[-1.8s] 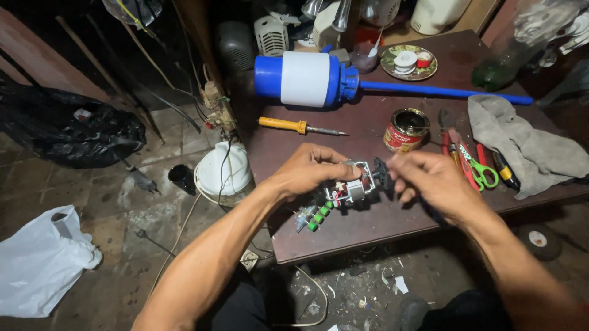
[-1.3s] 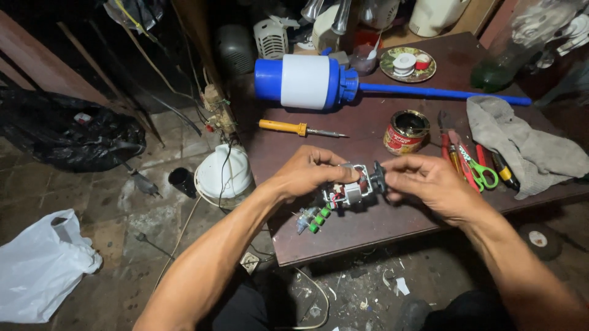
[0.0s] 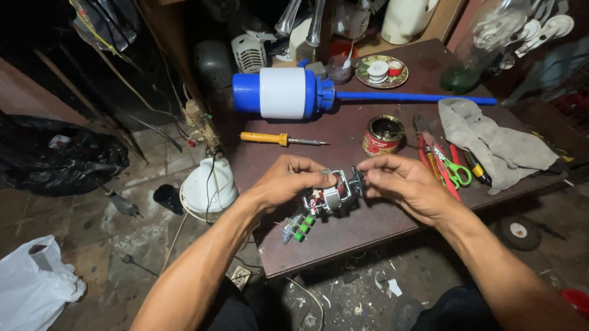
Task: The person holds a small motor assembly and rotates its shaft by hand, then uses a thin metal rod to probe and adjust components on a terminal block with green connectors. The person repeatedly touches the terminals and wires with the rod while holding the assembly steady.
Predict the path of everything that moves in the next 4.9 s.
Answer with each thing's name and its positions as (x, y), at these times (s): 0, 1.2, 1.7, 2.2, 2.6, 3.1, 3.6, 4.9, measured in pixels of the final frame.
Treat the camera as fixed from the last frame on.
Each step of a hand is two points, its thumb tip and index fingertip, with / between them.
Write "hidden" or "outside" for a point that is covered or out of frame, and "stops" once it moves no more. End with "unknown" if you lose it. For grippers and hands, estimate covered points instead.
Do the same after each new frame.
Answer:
right hand: (369, 177)/(362, 168) (365, 176)/(359, 180) (365, 191)/(361, 182) (375, 187)/(358, 172) (383, 195)/(365, 187) (387, 199)/(361, 183) (385, 197)/(356, 171) (387, 208)/(357, 192)

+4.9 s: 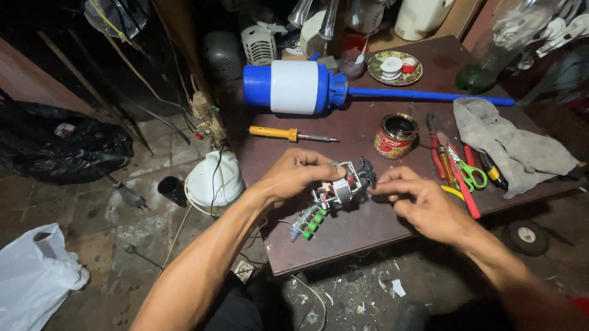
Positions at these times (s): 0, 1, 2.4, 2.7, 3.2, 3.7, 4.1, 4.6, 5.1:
small motor assembly with black fan and green connectors: (341, 189) (340, 189) (341, 193) (345, 195) (346, 204) (345, 196) stops
left hand: (342, 171)/(339, 167) (340, 172)/(339, 166) (344, 178)/(340, 179) (347, 182)/(345, 178) (350, 193)/(342, 179) (345, 184)/(340, 174) stops
right hand: (401, 209)/(370, 191) (396, 216)/(374, 184) (407, 207)/(371, 176) (404, 214)/(380, 189) (399, 204)/(367, 171) (394, 218)/(370, 193) (397, 203)/(362, 168) (397, 221)/(372, 186) (402, 208)/(364, 170)

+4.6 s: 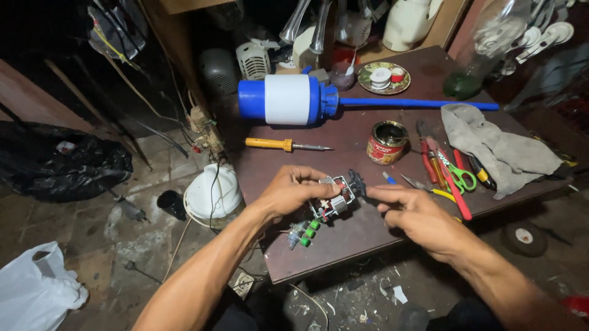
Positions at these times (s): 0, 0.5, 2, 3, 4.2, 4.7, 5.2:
right hand: (390, 225)/(364, 192) (393, 212)/(355, 176) (384, 217)/(352, 180) (396, 208)/(357, 174) (396, 227)/(367, 195) (392, 221)/(357, 179) (387, 219)/(358, 189)

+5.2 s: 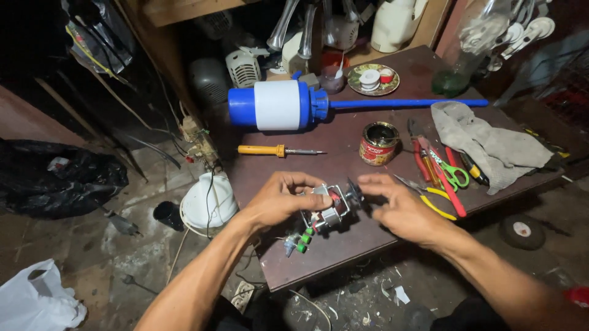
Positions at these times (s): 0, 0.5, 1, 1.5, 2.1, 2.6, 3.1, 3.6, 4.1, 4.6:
small motor assembly with black fan and green connectors: (329, 212) (325, 203) (328, 212) (328, 213) (329, 200) (328, 207) (315, 199) (320, 207) (323, 209) (321, 202)
left hand: (326, 205)/(325, 188) (322, 193)/(319, 182) (326, 208)/(321, 188) (327, 205)/(322, 188) (326, 184)/(318, 195) (323, 188)/(316, 198) (313, 181)/(305, 193) (317, 188)/(317, 192) (321, 189)/(324, 190) (321, 185)/(321, 188)
right hand: (379, 219)/(350, 190) (384, 240)/(352, 200) (377, 226)/(345, 179) (379, 237)/(351, 203) (372, 226)/(342, 198) (373, 223)/(342, 194) (375, 242)/(344, 196) (375, 228)/(338, 180) (373, 218)/(339, 183) (387, 236)/(350, 198)

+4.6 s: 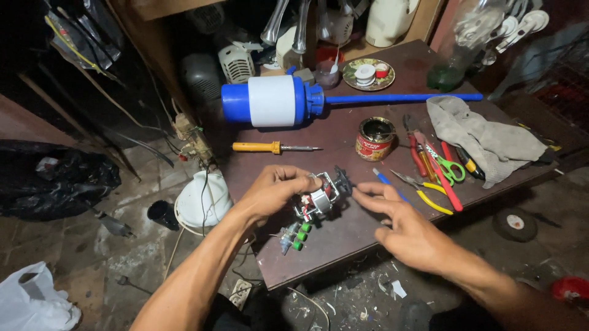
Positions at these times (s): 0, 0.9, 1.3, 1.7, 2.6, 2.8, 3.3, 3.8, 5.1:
small motor assembly with black fan and green connectors: (319, 200) (322, 211) (322, 205) (324, 210) (325, 210) (325, 215) (324, 204) (323, 209) (328, 218)
left hand: (319, 183)/(319, 186) (323, 195)/(326, 197) (323, 191)/(322, 191) (326, 199)/(321, 190) (324, 200)/(321, 188) (325, 205)/(323, 193) (323, 191)/(321, 188) (321, 196)/(317, 187) (327, 211)/(324, 197)
right hand: (386, 233)/(349, 195) (376, 213)/(342, 182) (385, 245)/(350, 201) (375, 232)/(350, 209) (380, 231)/(347, 198) (382, 215)/(341, 183) (386, 232)/(351, 200) (385, 227)/(342, 189) (383, 218)/(340, 183)

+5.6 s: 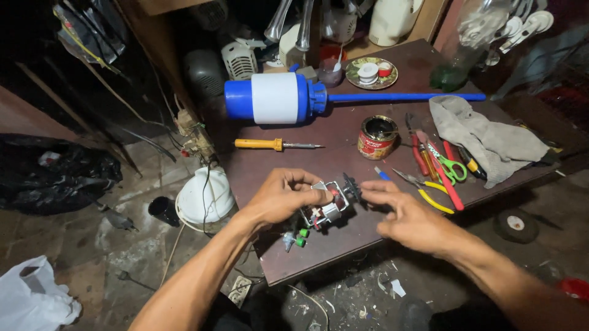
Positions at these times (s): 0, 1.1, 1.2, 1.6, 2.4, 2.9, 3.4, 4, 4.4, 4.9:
small motor assembly with black fan and green connectors: (329, 209) (325, 206) (328, 207) (328, 213) (330, 206) (328, 206) (329, 211) (332, 221) (329, 209) (331, 217)
left hand: (326, 200)/(323, 188) (324, 195)/(319, 184) (326, 199)/(321, 186) (327, 205)/(323, 192) (331, 194)/(323, 186) (327, 198)/(321, 186) (327, 204)/(322, 191) (330, 214)/(327, 197) (328, 199)/(322, 187) (329, 208)/(326, 195)
right hand: (387, 236)/(354, 195) (389, 250)/(352, 202) (387, 244)/(356, 205) (387, 232)/(347, 184) (376, 240)/(356, 195) (388, 247)/(354, 196) (390, 232)/(349, 187) (388, 226)/(349, 186) (390, 242)/(356, 203) (383, 225)/(347, 185)

